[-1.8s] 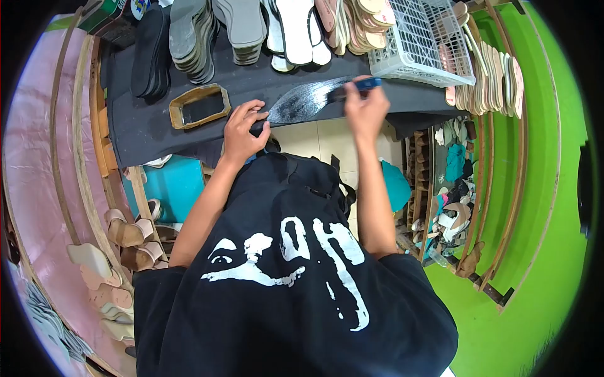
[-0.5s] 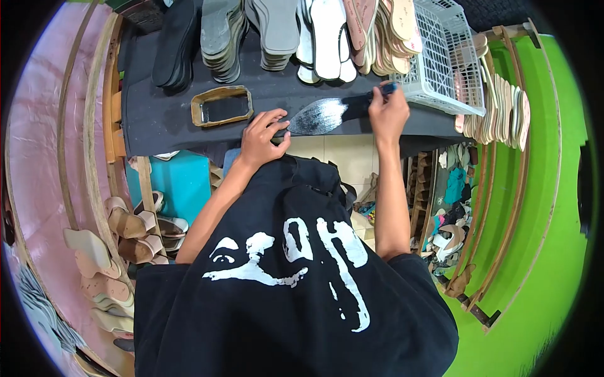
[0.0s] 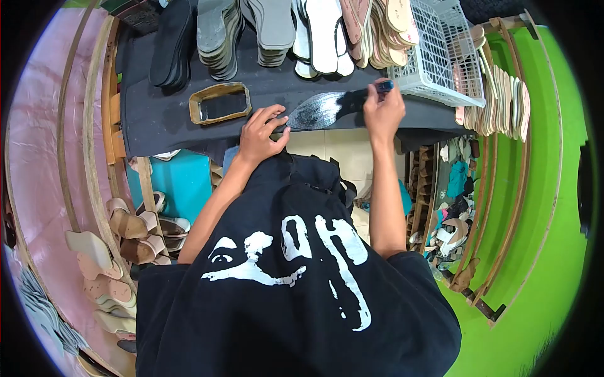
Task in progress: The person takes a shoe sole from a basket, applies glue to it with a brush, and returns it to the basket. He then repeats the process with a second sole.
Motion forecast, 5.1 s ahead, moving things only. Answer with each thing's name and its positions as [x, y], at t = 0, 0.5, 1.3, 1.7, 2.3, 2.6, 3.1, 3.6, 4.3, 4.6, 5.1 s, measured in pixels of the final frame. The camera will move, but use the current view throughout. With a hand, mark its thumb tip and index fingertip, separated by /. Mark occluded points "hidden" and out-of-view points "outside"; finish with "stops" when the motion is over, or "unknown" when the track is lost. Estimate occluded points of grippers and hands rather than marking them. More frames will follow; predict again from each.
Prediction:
blue-handled glue brush: [379, 90] [351, 102] [382, 98] [341, 101] [344, 102] [368, 98] [400, 101] [385, 103] [359, 95] [329, 94] [337, 99]
right hand: [367, 87]/[371, 84] [337, 103]/[343, 100] [374, 100]/[379, 92] [332, 100]/[337, 98] [333, 100]/[338, 98] [374, 100]/[375, 89] [389, 93]/[393, 94] [373, 99]/[377, 100] [358, 99]/[360, 89] [319, 94]/[325, 91] [326, 99]/[331, 95]

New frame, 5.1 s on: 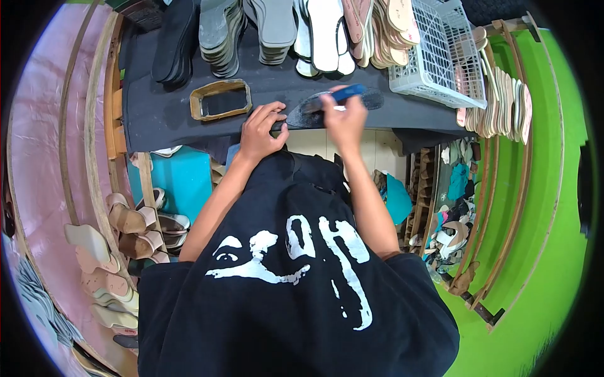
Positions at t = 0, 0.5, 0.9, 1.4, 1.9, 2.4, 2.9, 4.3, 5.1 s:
black shoe sole: [323, 107] [323, 107] [323, 107] [323, 107] [323, 107] [323, 107] [323, 107] [343, 103] [416, 77]
blue-handled glue brush: [337, 97] [319, 110] [307, 127] [370, 100] [397, 94] [299, 96] [241, 82] [247, 81] [247, 81]
left hand: [283, 125]/[283, 118] [284, 125]/[283, 119] [283, 125]/[283, 118] [284, 126]/[283, 120] [282, 125]/[283, 119] [233, 133]/[232, 120] [202, 117]/[188, 90] [317, 130]/[301, 102] [376, 63]/[338, 33]
right hand: [326, 98]/[331, 93] [310, 114]/[314, 108] [314, 129]/[313, 117] [374, 105]/[374, 95] [386, 91]/[392, 89] [283, 95]/[292, 91] [232, 88]/[245, 84] [387, 111]/[383, 87] [462, 115]/[455, 90]

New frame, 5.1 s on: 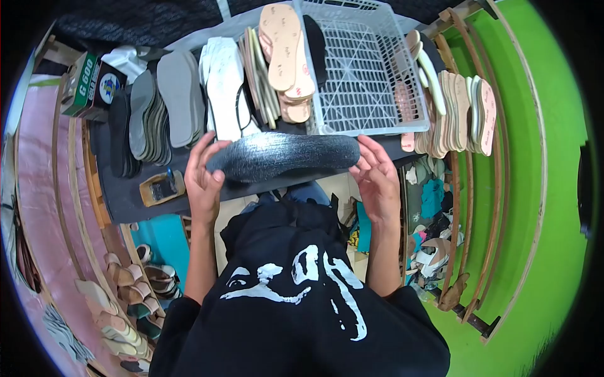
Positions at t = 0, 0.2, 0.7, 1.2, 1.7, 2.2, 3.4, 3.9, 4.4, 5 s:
black shoe sole: [283, 155] [315, 104] [341, 47] [319, 44] stops
left hand: [222, 170]/[210, 131] [234, 80]/[246, 61] outside/[320, 0] outside/[307, 11] [309, 13]/[302, 12] [312, 8]/outside [208, 207]/[203, 196] [120, 175]/[103, 165] [116, 174]/[100, 159] [107, 169]/[92, 156]
right hand: [362, 169]/[359, 136] [382, 159]/[383, 128] [370, 114]/[363, 95] [334, 81]/[327, 80] [330, 79]/[324, 78] [346, 79]/[335, 64] [225, 208]/[215, 183] [127, 197]/[119, 167] [119, 187]/[118, 158] [109, 162]/[112, 160]

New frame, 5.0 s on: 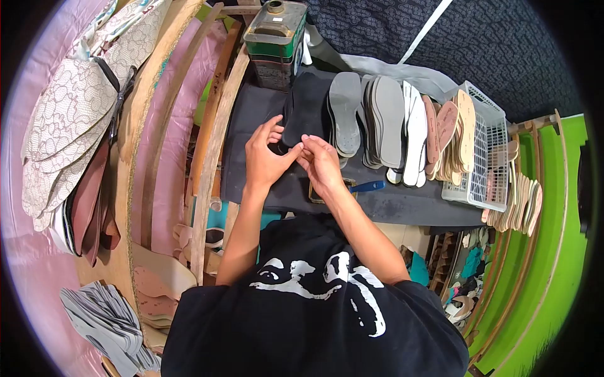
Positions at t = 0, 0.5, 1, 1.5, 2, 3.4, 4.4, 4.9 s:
black shoe sole: [306, 113] [317, 161] [365, 208] [390, 206] stops
blue-handled glue brush: [364, 187] [364, 187] [364, 187] [364, 187] [364, 187] [399, 207] [407, 208] [419, 208]
left hand: [297, 144]/[280, 118] [262, 134]/[295, 133] [305, 184]/[335, 173] [361, 209]/[363, 205] [359, 214]/[355, 204] [345, 206]/[343, 179] [366, 216]/[371, 199] [367, 219]/[371, 203]
right hand: [303, 138]/[302, 137] [338, 199]/[335, 187] [414, 240]/[410, 232] [432, 212]/[428, 203] [427, 218]/[432, 202] [399, 205]/[399, 199] [403, 206]/[405, 203] [416, 206]/[418, 204]

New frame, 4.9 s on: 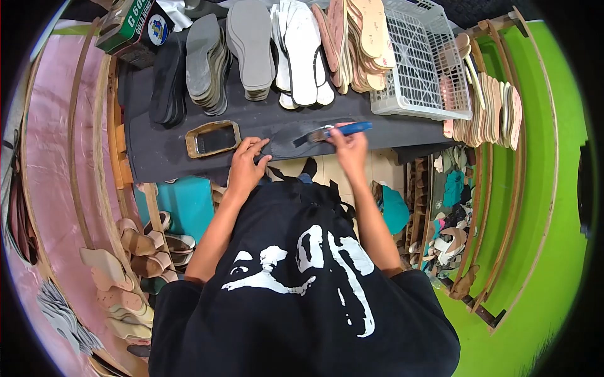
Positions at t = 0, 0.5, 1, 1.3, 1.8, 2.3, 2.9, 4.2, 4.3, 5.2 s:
blue-handled glue brush: [338, 131] [354, 130] [357, 127] [319, 141] [305, 143] [299, 145] [280, 138] [265, 133] [264, 135] [269, 140]
left hand: [269, 159]/[267, 140] [273, 155]/[270, 145] [272, 156]/[269, 150] [269, 157]/[268, 151] [268, 157]/[268, 151] [267, 158]/[266, 135] [267, 164]/[258, 149] stops
right hand: [333, 129]/[337, 126] [342, 129]/[346, 126] [347, 125]/[350, 122] [311, 142]/[315, 137] [296, 143]/[300, 139] [293, 144]/[296, 139] [276, 144]/[277, 138] [265, 144]/[265, 137] [265, 141]/[265, 134] [269, 145]/[270, 139]

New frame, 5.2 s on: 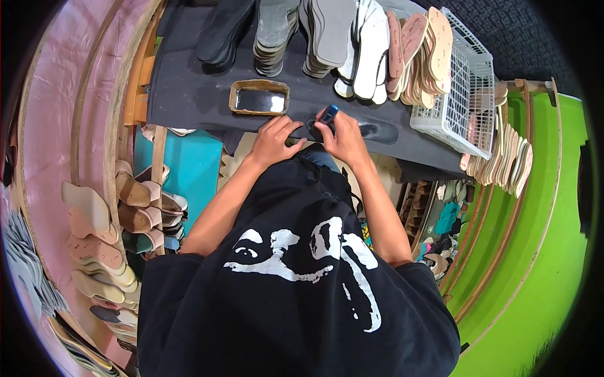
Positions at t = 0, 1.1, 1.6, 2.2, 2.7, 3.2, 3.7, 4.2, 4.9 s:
blue-handled glue brush: [326, 118] [329, 134] [329, 119] [354, 105] [385, 113] [393, 121] [388, 120] [386, 124] [420, 130]
right hand: [320, 122]/[324, 117] [320, 136]/[324, 131] [326, 116]/[330, 113] [343, 105]/[348, 104] [376, 107]/[381, 108] [381, 116]/[385, 116] [377, 117]/[381, 116] [376, 122]/[381, 120] [413, 123]/[417, 124]

